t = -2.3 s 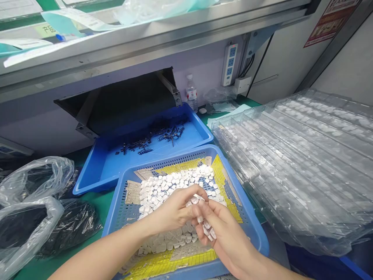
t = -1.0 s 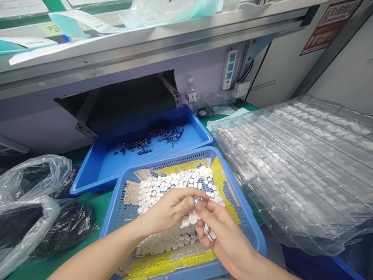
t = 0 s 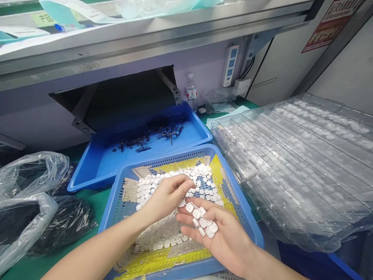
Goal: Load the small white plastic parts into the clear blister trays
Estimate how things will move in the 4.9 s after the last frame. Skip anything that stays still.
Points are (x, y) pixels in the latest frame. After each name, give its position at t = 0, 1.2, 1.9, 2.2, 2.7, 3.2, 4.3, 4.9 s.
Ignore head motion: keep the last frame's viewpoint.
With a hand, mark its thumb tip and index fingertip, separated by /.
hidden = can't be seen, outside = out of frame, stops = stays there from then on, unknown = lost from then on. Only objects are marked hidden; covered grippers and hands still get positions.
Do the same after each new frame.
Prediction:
left hand: (193, 180)/(194, 190) (193, 180)/(193, 193) (193, 181)/(194, 193) (194, 180)/(193, 193) (193, 180)/(195, 193) (193, 180)/(200, 196) (198, 185)/(203, 191) (199, 188)/(206, 188)
right hand: (201, 212)/(188, 201) (205, 215)/(188, 200) (205, 212)/(188, 200) (204, 211)/(188, 200) (203, 209)/(189, 201) (192, 207)/(192, 207) (195, 199)/(189, 207) (198, 199)/(196, 213)

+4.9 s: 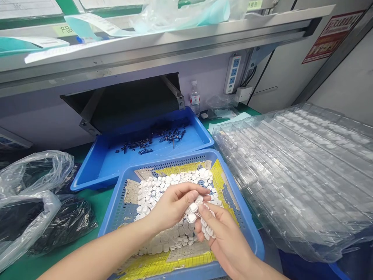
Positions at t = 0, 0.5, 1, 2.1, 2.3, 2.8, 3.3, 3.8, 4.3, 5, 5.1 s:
handful of small white plastic parts: (200, 217) (206, 226) (210, 234) (295, 241) outside outside hidden hidden hidden hidden hidden
handful of small white plastic parts: hidden hidden hidden hidden hidden hidden hidden (186, 206) (208, 209) stops
left hand: (201, 191)/(207, 192) (201, 201)/(211, 198) (202, 216)/(212, 192) unknown
right hand: (199, 202)/(197, 217) (207, 198)/(199, 208) (206, 205)/(197, 209) (276, 227)/(259, 213) (356, 132)/(338, 137) (361, 148)/(355, 145) (346, 200)/(316, 190) (213, 198)/(205, 193) (213, 197)/(202, 195) (215, 196)/(204, 193) (215, 196)/(204, 192)

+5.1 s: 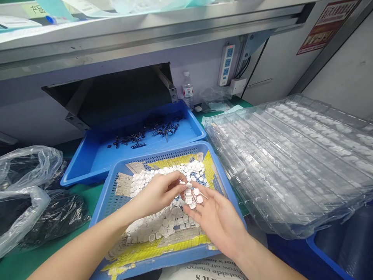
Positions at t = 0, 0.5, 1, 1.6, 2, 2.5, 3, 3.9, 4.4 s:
handful of small white plastic parts: (193, 197) (192, 198) (209, 199) (216, 201) (204, 196) (199, 199) (209, 209) (191, 201) (189, 198)
left hand: (186, 185)/(186, 190) (191, 186)/(189, 190) (182, 175)/(184, 172) (197, 208)/(198, 210) (194, 193)/(192, 196) (196, 207)/(197, 202) (186, 184)/(191, 179) (188, 184)/(195, 190) (186, 178)/(192, 185)
right hand: (203, 185)/(193, 182) (202, 185)/(193, 183) (209, 183)/(205, 182) (215, 186)/(212, 184) (198, 192)/(196, 188) (200, 192)/(201, 197) (210, 196)/(217, 201) (183, 201)/(189, 217) (185, 200)/(189, 216)

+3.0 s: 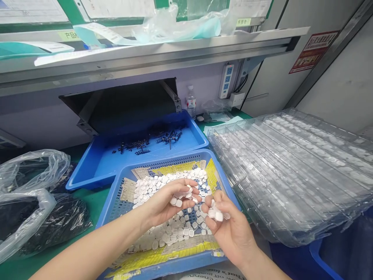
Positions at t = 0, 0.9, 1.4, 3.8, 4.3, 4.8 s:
handful of small white plastic parts: (215, 213) (198, 206) (195, 203) (353, 172) (287, 123) hidden
left hand: (192, 189)/(196, 185) (194, 189)/(201, 195) (192, 184)/(198, 190) unknown
right hand: (215, 201)/(222, 206) (189, 205)/(195, 221) (192, 204)/(194, 221) (354, 151)/(336, 153) (279, 119)/(276, 120) (284, 168)/(265, 157)

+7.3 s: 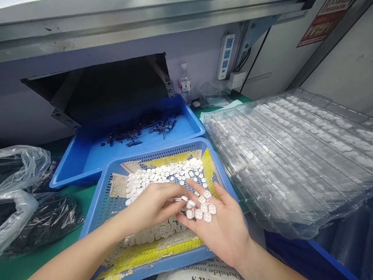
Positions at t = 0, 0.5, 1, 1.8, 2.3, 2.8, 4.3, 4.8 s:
handful of small white plastic parts: (200, 207) (199, 206) (200, 205) (200, 205) (194, 212) (183, 220) (228, 205) (332, 121)
handful of small white plastic parts: hidden hidden hidden (159, 209) (163, 213) (158, 231) hidden hidden
left hand: (183, 201)/(196, 201) (186, 202)/(195, 201) (181, 191)/(188, 194) (183, 179)/(186, 192) (186, 178)/(189, 195) (189, 182)/(177, 227) unknown
right hand: (212, 181)/(188, 180) (210, 180)/(187, 180) (210, 180)/(188, 179) (198, 187)/(192, 186) (177, 210)/(172, 199) (175, 224)/(178, 222) (226, 197)/(227, 202) (324, 118)/(321, 120)

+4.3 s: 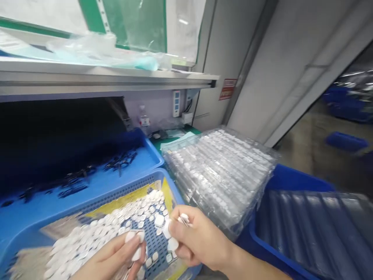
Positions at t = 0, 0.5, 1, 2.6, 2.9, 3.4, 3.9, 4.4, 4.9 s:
handful of small white plastic parts: (175, 229) (238, 147) (242, 154) hidden hidden hidden hidden hidden hidden
handful of small white plastic parts: hidden hidden (126, 274) (125, 245) (113, 256) (126, 258) (136, 244) (128, 244) (130, 254)
right hand: (170, 221)/(177, 227) (233, 146)/(233, 147) (235, 156)/(231, 154) (238, 152)/(236, 153) (159, 228)/(151, 220) (138, 231)/(125, 236) (143, 226)/(132, 227) (141, 228)/(134, 227) (140, 225)/(130, 232)

